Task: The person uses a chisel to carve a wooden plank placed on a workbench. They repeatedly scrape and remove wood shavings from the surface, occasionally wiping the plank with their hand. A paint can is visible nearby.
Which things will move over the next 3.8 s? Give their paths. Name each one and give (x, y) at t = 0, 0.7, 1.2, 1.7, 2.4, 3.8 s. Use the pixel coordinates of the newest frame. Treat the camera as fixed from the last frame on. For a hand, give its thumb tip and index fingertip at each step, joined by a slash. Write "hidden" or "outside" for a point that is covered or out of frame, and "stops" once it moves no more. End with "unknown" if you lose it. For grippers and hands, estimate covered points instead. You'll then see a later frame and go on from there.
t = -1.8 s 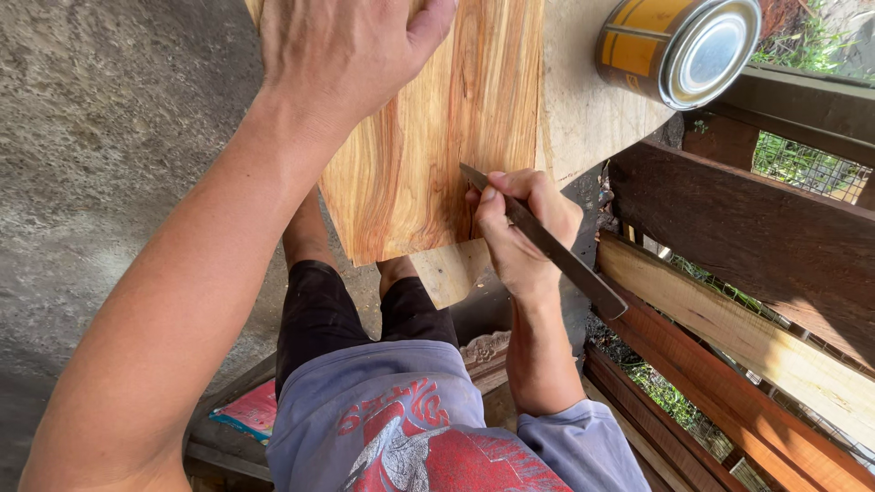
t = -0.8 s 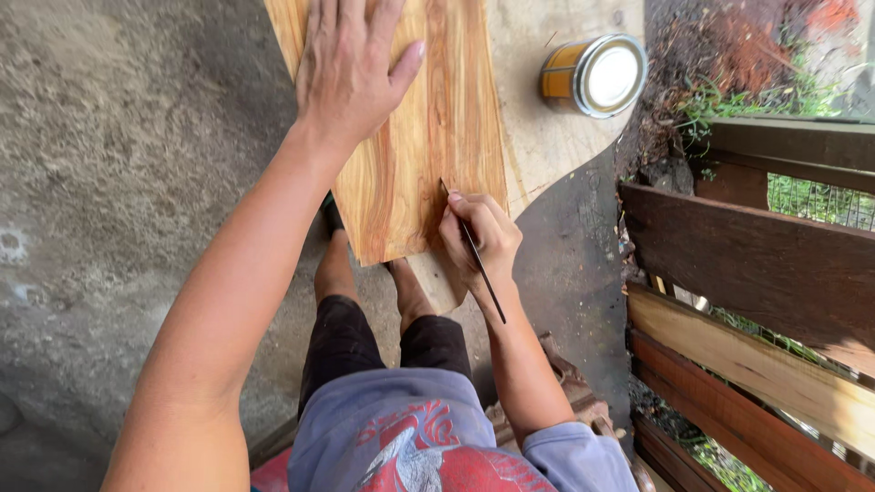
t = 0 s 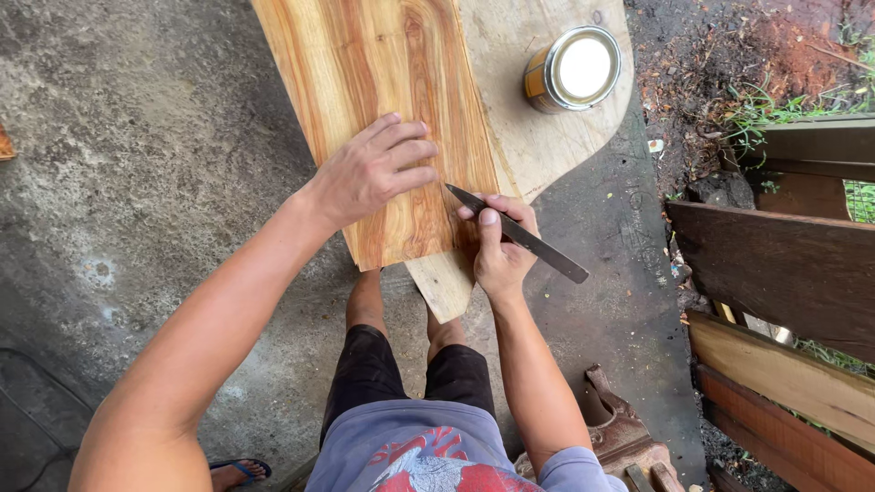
flat pointed metal chisel blade: (518, 234) (497, 246) (498, 256) (493, 266) (488, 264) (460, 251)
left hand: (415, 172)/(431, 171) (403, 166)/(401, 143) (405, 131)/(398, 95) stops
right hand: (488, 211)/(493, 201) (472, 213)/(473, 205) (468, 222)/(475, 213) (467, 229)/(476, 220) (471, 230)/(469, 221) (455, 233)/(453, 225)

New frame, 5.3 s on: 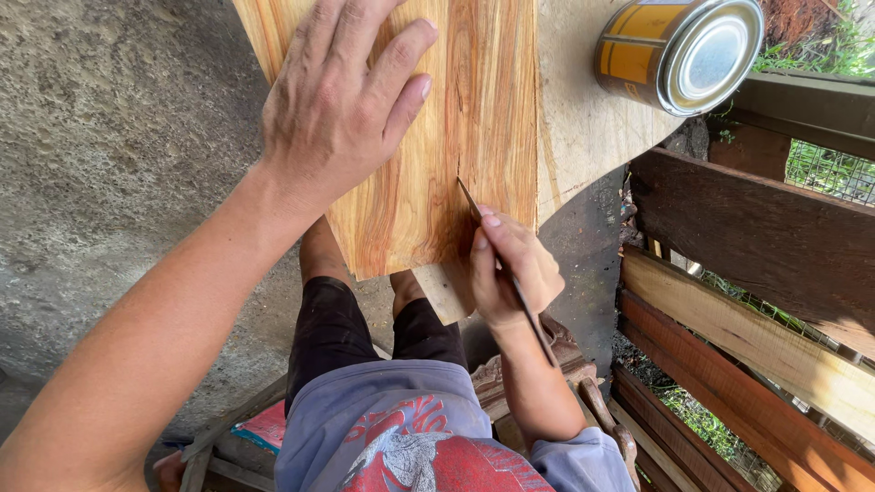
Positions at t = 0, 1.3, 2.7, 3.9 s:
flat pointed metal chisel blade: (507, 272) (466, 260) (528, 235) (543, 227)
left hand: (414, 83)/(418, 38) (415, 85)/(420, 45) (413, 74)/(418, 41) (440, 150)/(437, 146)
right hand: (485, 220)/(489, 222) (466, 216)/(471, 204) (498, 196)/(500, 188) (529, 198)/(544, 176)

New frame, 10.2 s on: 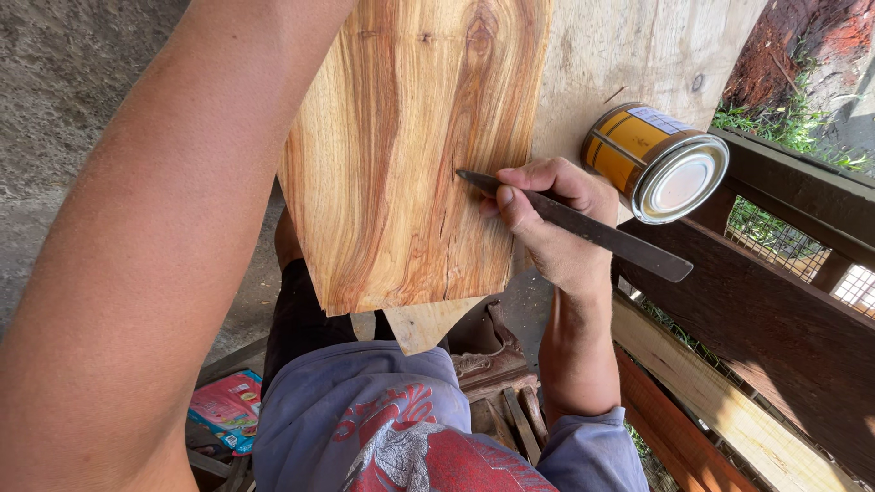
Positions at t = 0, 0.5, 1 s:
flat pointed metal chisel blade: (574, 223) (495, 257) (527, 280)
right hand: (508, 190)/(508, 184) (477, 239)/(482, 242) (497, 242)/(517, 234)

